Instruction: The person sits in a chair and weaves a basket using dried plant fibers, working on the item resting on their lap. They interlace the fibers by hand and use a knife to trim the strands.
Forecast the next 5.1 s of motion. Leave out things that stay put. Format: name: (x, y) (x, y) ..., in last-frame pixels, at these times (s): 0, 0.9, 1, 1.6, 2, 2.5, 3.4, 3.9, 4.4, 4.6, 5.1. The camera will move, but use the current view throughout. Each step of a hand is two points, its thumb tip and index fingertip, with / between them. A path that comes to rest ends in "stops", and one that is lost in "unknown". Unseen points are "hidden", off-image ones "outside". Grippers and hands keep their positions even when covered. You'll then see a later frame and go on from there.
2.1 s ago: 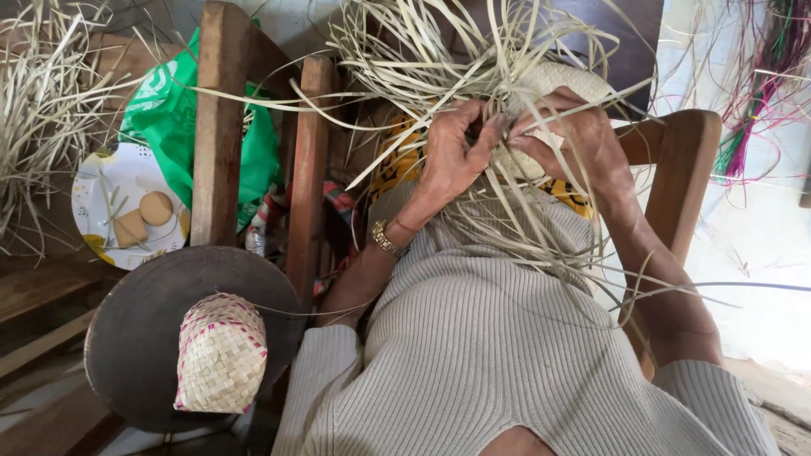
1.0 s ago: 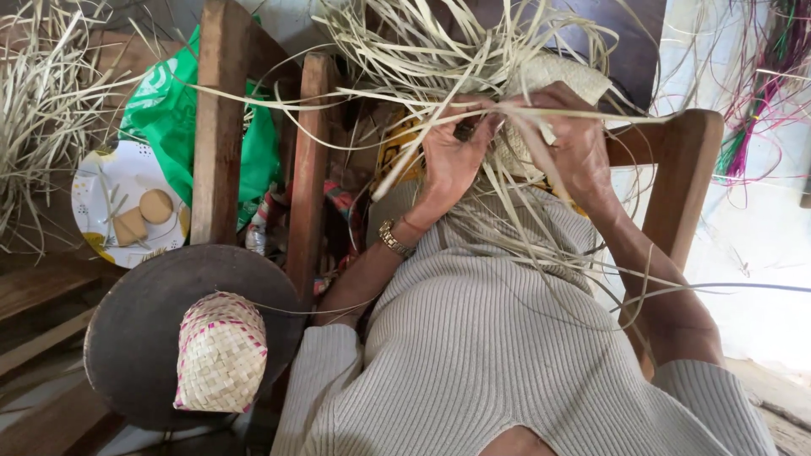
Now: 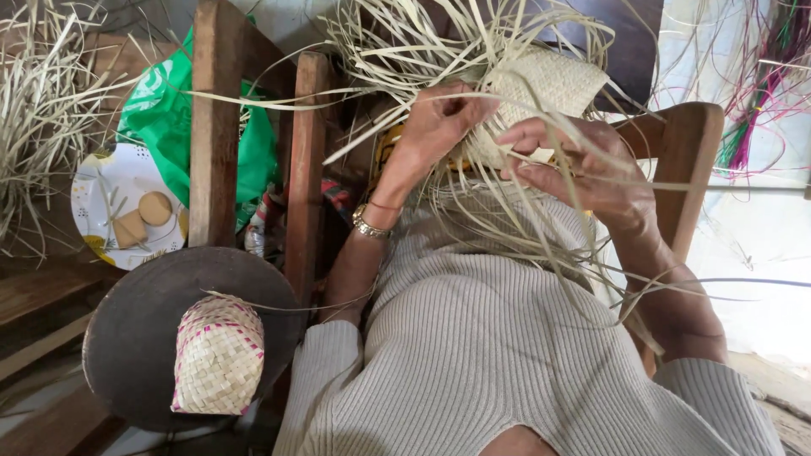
left hand: (486, 97)/(495, 90) (457, 125)/(456, 130) (463, 127)/(463, 134) (462, 133)/(471, 129) (467, 133)/(472, 132) (477, 120)/(475, 139) (491, 139)/(493, 137) (481, 124)/(488, 126) (480, 121)/(489, 129) (480, 122)/(489, 123) (482, 137)/(492, 129)
right hand: (518, 171)/(509, 150) (534, 109)/(515, 128) (515, 126)/(499, 133) (484, 132)/(486, 133) (487, 131)/(484, 133) (486, 143)/(487, 149) (506, 140)/(494, 148) (496, 141)/(493, 142) (499, 142)/(497, 142) (506, 141)/(506, 143) (533, 114)/(518, 135)

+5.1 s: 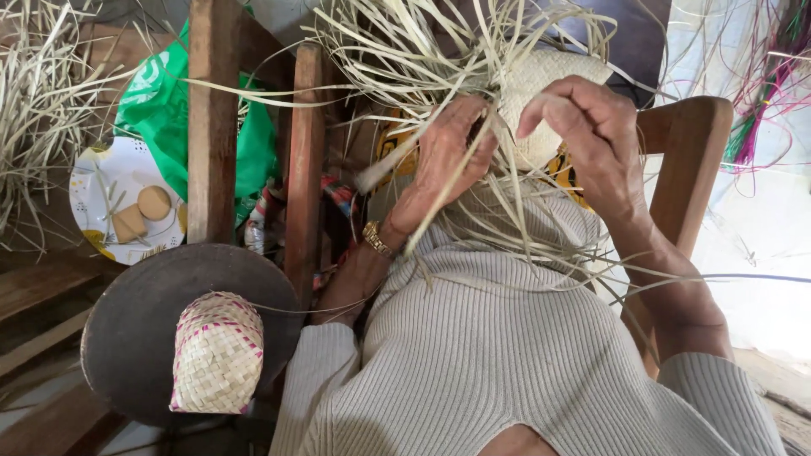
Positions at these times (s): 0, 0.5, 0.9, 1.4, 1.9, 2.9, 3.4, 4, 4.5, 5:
left hand: (484, 132)/(494, 123) (488, 111)/(494, 118) (493, 120)/(498, 119) (484, 117)/(489, 116) (487, 119)/(479, 130) (497, 122)/(492, 130) (490, 105)/(492, 104) (479, 110)/(478, 93) (487, 108)/(480, 117) (483, 97)/(472, 123)
right hand: (536, 108)/(521, 130) (507, 134)/(508, 130) (522, 120)/(512, 131) (517, 110)/(506, 94) (502, 118)/(510, 115) (506, 147)/(507, 143) (523, 111)/(525, 114) (509, 101)/(503, 102) (497, 124)/(508, 113) (567, 151)/(573, 148)

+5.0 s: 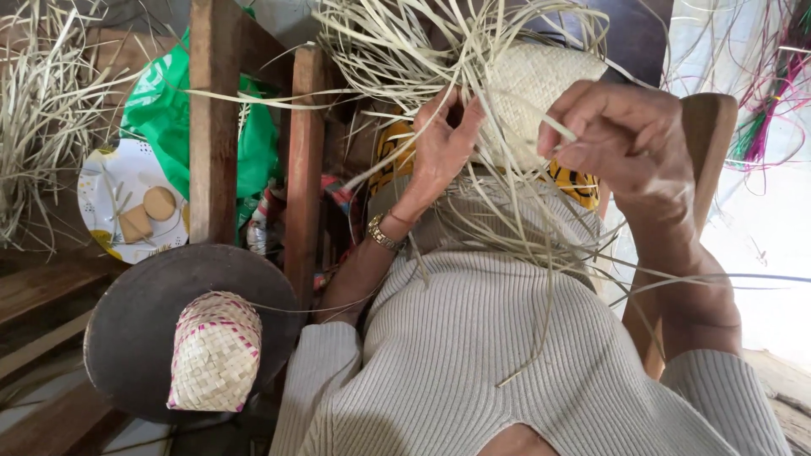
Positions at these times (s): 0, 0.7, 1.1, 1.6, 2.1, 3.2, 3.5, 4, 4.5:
left hand: (479, 95)/(468, 122) (480, 106)/(457, 130) (453, 115)/(451, 120) (439, 124)/(447, 127) (449, 131)/(454, 130) (468, 135)/(479, 131) (482, 138)/(485, 128) (474, 122)/(479, 132) (482, 118)/(485, 122)
right hand: (561, 149)/(567, 146) (604, 180)/(575, 160) (496, 124)/(494, 114) (479, 132)/(477, 118) (466, 136)/(471, 127) (499, 131)/(492, 141) (507, 140)/(500, 152) (499, 141)/(497, 144) (495, 142)/(497, 148)

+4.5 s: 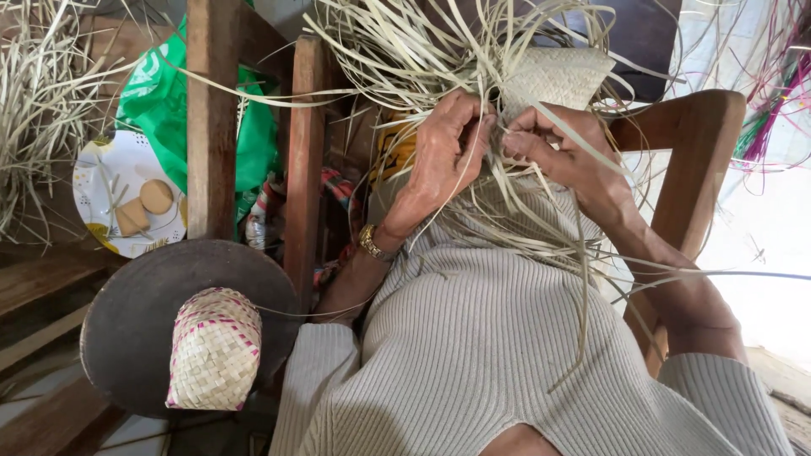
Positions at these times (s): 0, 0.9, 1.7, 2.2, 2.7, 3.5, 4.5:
left hand: (489, 114)/(492, 117) (484, 123)/(488, 131) (492, 112)/(486, 139) (489, 113)/(497, 112) (479, 117)/(490, 121) (491, 116)/(493, 108) (487, 101)/(469, 132)
right hand: (502, 138)/(504, 144) (527, 111)/(520, 116) (509, 130)/(521, 129) (521, 132)/(521, 135) (516, 104)/(515, 97) (489, 97)/(498, 89) (498, 98)/(508, 93)

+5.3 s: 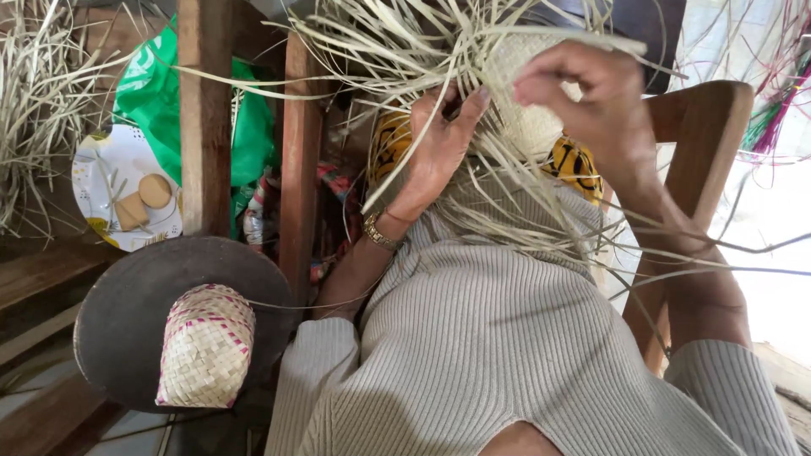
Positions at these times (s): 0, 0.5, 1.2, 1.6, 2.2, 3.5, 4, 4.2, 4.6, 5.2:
left hand: (483, 92)/(463, 119) (477, 90)/(475, 93) (470, 100)/(454, 85) (485, 88)/(461, 90) (473, 93)/(464, 79) (467, 82)/(460, 87) (481, 74)/(461, 114) (491, 91)/(462, 118) (461, 102)/(450, 121) (451, 106)/(446, 118)
right hand: (537, 66)/(526, 99) (483, 88)/(485, 70) (470, 114)/(498, 92) (528, 75)/(529, 70) (485, 82)/(482, 72) (487, 104)/(478, 71) (482, 314)/(472, 302) (470, 212)/(461, 198) (494, 161)/(488, 159) (472, 130)/(480, 118)

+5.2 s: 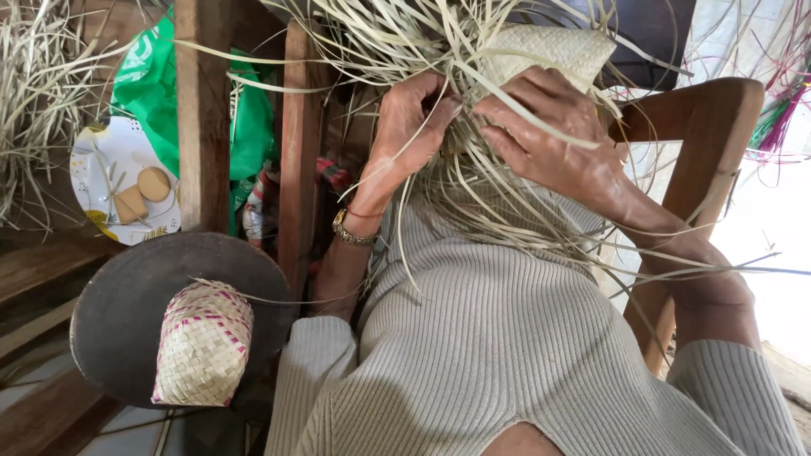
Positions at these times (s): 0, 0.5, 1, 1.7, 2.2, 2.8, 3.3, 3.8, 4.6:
left hand: (453, 98)/(448, 111) (459, 102)/(448, 118) (457, 105)/(468, 103) (458, 101)/(459, 105) (458, 93)/(443, 111) (467, 102)/(468, 114) (472, 98)/(456, 117) (476, 97)/(484, 95) (473, 86)/(470, 105)
right hand: (475, 123)/(483, 111) (475, 115)/(479, 109) (458, 100)/(472, 90) (474, 88)/(474, 92) (469, 110)/(475, 104) (475, 62)/(469, 77) (456, 63)/(467, 66) (467, 73)/(481, 71) (492, 106)/(495, 93)

